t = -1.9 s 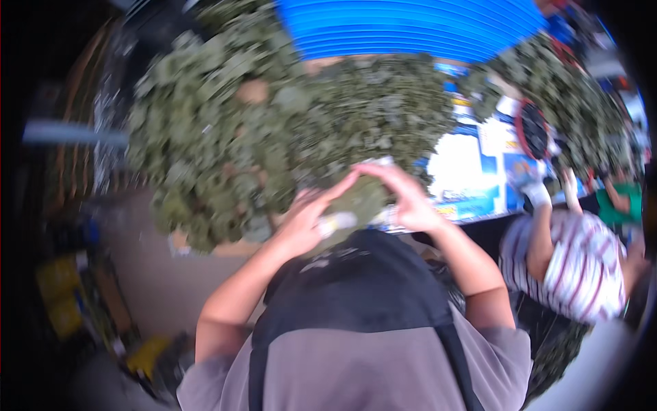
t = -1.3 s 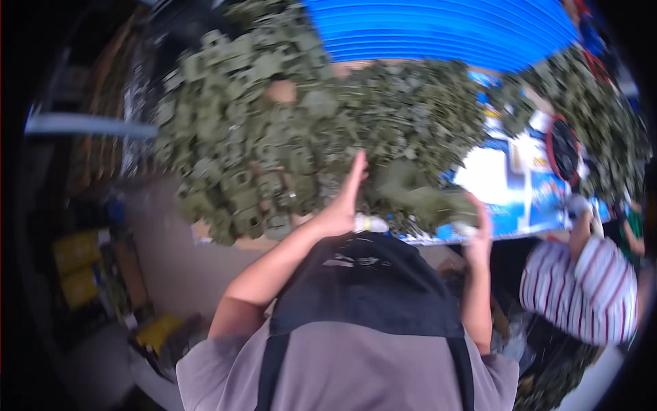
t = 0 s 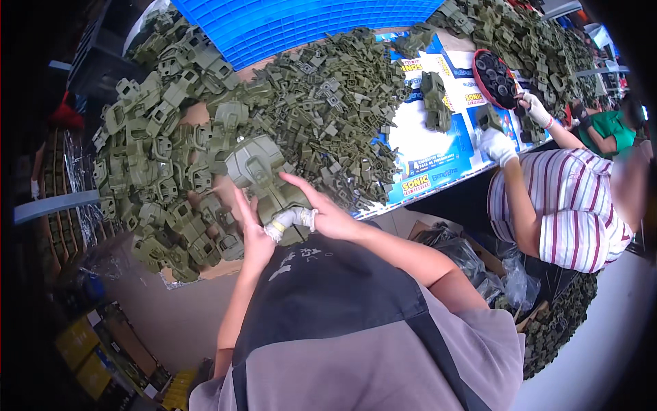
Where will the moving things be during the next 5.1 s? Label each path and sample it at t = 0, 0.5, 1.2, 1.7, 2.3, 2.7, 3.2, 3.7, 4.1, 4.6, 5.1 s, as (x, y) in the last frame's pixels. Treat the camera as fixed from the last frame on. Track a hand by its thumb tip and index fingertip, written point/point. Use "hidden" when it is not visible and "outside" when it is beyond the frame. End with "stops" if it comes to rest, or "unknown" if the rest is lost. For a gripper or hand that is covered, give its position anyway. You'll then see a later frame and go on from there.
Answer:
olive green toy truck body: (435, 101) (435, 101) (435, 101) (435, 101) (435, 101) (435, 101) (435, 101) (435, 101) (442, 119) (464, 97) (484, 79)
olive green toy truck half shell: (253, 187) (236, 218) (276, 209) (277, 211) (284, 218) (290, 226) (298, 229) (296, 167) (349, 67) (403, 35) (417, 51)
olive green toy truck half shell: (277, 183) (274, 145) stops
left hand: (292, 217)/(232, 185) (210, 209)/(240, 195) (263, 186)/(273, 169) (266, 192)/(262, 179) (288, 203)/(295, 176) (301, 215)/(309, 186) (315, 225)/(318, 202) (312, 176)/(304, 141) (356, 54)/(348, 34) (399, 11)/(410, 20) (414, 17)/(431, 36)
right hand: (289, 220)/(282, 175) (360, 157)/(357, 140) (408, 150)/(403, 141) (392, 150)/(397, 143) (337, 185)/(334, 170) (351, 201)/(325, 189) (344, 212)/(327, 200) (439, 128)/(464, 117) (431, 151)/(456, 137) (474, 107)/(454, 90) (489, 87)/(474, 66)

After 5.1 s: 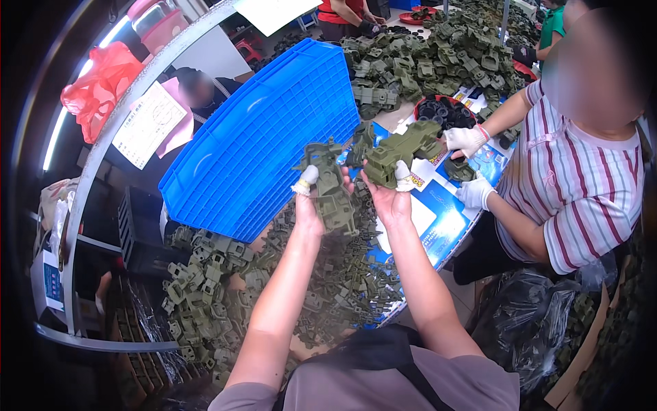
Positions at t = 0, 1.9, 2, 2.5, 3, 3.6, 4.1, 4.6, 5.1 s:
olive green toy truck body: (402, 153) (387, 170) stops
olive green toy truck half shell: (331, 187) (306, 314) (308, 316) (329, 323) (326, 335) (331, 339) (329, 348) (294, 335) (289, 331)
olive green toy truck half shell: (288, 295) (288, 295) (288, 295) (288, 295) (288, 295) (288, 295) (288, 295) (286, 301) (282, 326)
left hand: (309, 166)/(335, 164) (287, 301)/(300, 291) (291, 302)/(302, 293) (313, 306)/(319, 294) (317, 313)/(326, 305) (323, 317)/(331, 309) (316, 331)/(324, 323) (278, 334)/(275, 325) (288, 325)/(278, 320)
right hand: (402, 163)/(386, 152) (387, 292)/(377, 286) (380, 354)/(360, 351) (359, 331)/(338, 333) (357, 342)/(335, 346) (358, 342)/(343, 346) (353, 348)/(338, 351) (311, 319)/(298, 294) (314, 329)/(302, 300)

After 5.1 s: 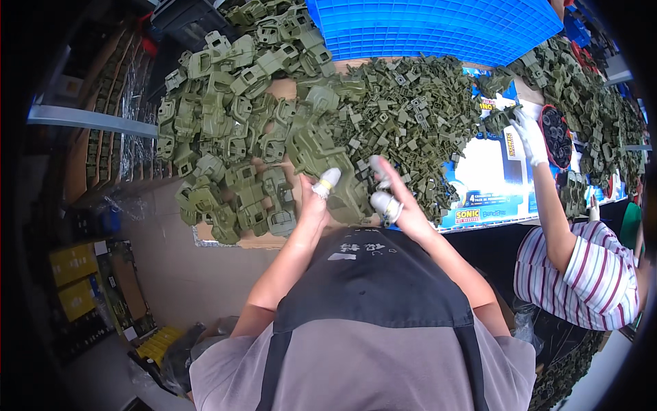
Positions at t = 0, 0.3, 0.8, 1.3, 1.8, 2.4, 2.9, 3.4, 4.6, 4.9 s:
olive green toy truck half shell: (322, 180) (344, 187) (389, 238) (381, 235) (390, 227) (380, 230) (380, 188) (419, 202) (527, 130) (513, 109)
olive green toy truck half shell: (331, 171) (348, 179) (381, 232) (376, 231) (386, 223) (375, 226) (390, 185) (418, 195) (527, 128) (513, 107)
left hand: (332, 173)/(315, 159) (327, 186)/(300, 148) (361, 225)/(389, 201) (357, 228)/(384, 206) (341, 224)/(345, 185) (353, 239)/(354, 201) (378, 204)/(360, 146) (363, 241)/(349, 162) (315, 170)/(305, 136) (312, 150)/(296, 115)
right hand: (374, 199)/(382, 158) (379, 209)/(382, 173) (383, 229)/(382, 212) (374, 227)/(370, 210) (405, 224)/(409, 198) (378, 231)/(362, 195) (394, 197)/(407, 150) (437, 223)/(448, 180) (507, 153)/(511, 150) (467, 162)/(461, 150)

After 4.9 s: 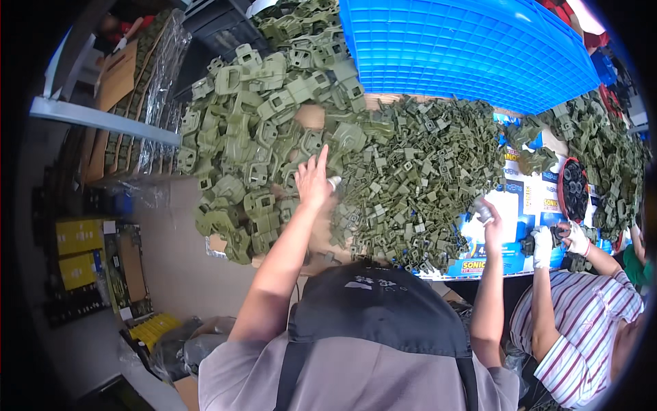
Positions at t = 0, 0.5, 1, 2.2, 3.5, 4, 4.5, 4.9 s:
olive green toy truck half shell: (337, 146) (367, 201) (386, 213) (376, 248) (341, 228) (344, 238) (360, 246) (370, 269)
olive green toy truck half shell: (349, 148) (384, 205) (396, 213) (413, 206) stops
left hand: (336, 181)/(324, 145) (370, 232)/(338, 191) (383, 246)/(369, 193) (391, 248)/(394, 213) (338, 211)/(353, 211) (336, 219)/(358, 223) (351, 222)/(374, 227) (375, 238)/(390, 243)
right hand: (485, 214)/(481, 200) (383, 236)/(408, 192) (459, 221)/(472, 205) (426, 244)/(424, 230) (470, 268)/(466, 255) (469, 257)/(476, 245) (459, 265)/(459, 254) (402, 296)/(390, 288)

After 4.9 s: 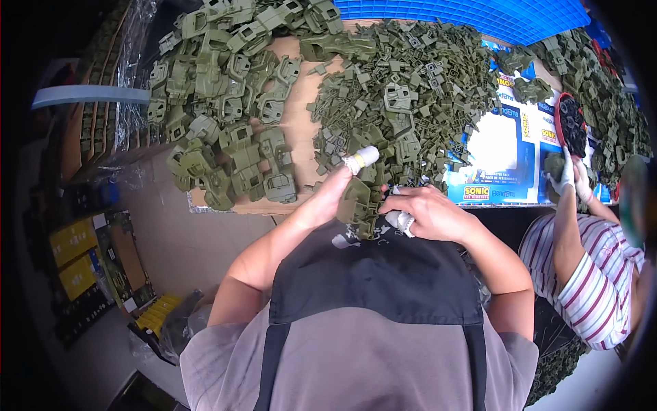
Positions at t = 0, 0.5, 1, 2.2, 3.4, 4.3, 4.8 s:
olive green toy truck half shell: (362, 191) (364, 194) (337, 156) (362, 145) (384, 187) (373, 157) (416, 186)
olive green toy truck half shell: (401, 119) (401, 119) (401, 119) (365, 137) (384, 178) (383, 152) (417, 179)
left hand: (364, 155)/(381, 163) (370, 155)/(382, 159) (322, 137)/(349, 140) (331, 143)/(270, 104) (356, 206)/(354, 167) (373, 188)/(339, 116) (389, 210)/(398, 150)
right hand: (403, 219)/(388, 210) (400, 215)/(384, 210) (396, 176)/(401, 131) (395, 176)/(402, 137) (431, 188)/(427, 153) (394, 170)/(391, 119) (423, 200)/(417, 148)

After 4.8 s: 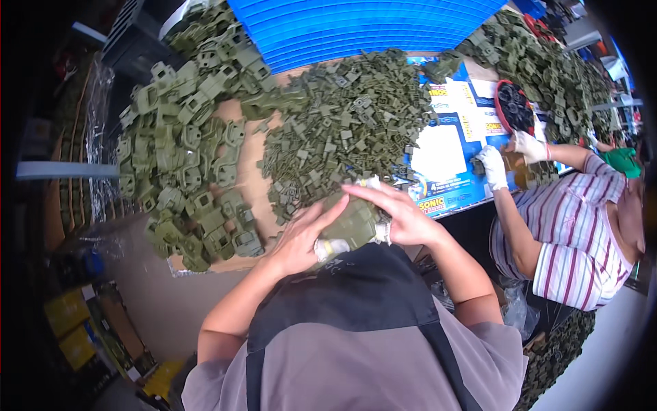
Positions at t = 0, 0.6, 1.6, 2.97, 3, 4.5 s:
olive green toy truck half shell: (349, 222) (353, 171) hidden (460, 85) stops
olive green toy truck half shell: (350, 215) (355, 166) hidden (459, 82) stops
olive green toy truck half shell: hidden hidden (242, 226) (278, 196) (256, 199) (308, 225)
olive green toy truck half shell: hidden hidden (245, 211) (324, 178) (342, 167) (305, 163)
left hand: (340, 246)/(336, 191) (321, 210)/(283, 150) (228, 231)/(247, 211) (282, 226)/(248, 193) (270, 225)/(235, 196) (323, 221)/(327, 188)
right hand: (367, 230)/(348, 187) (396, 183)/(401, 163) (304, 206)/(295, 154) (343, 204)/(349, 170) (350, 197)/(360, 164) (354, 199)/(341, 188)

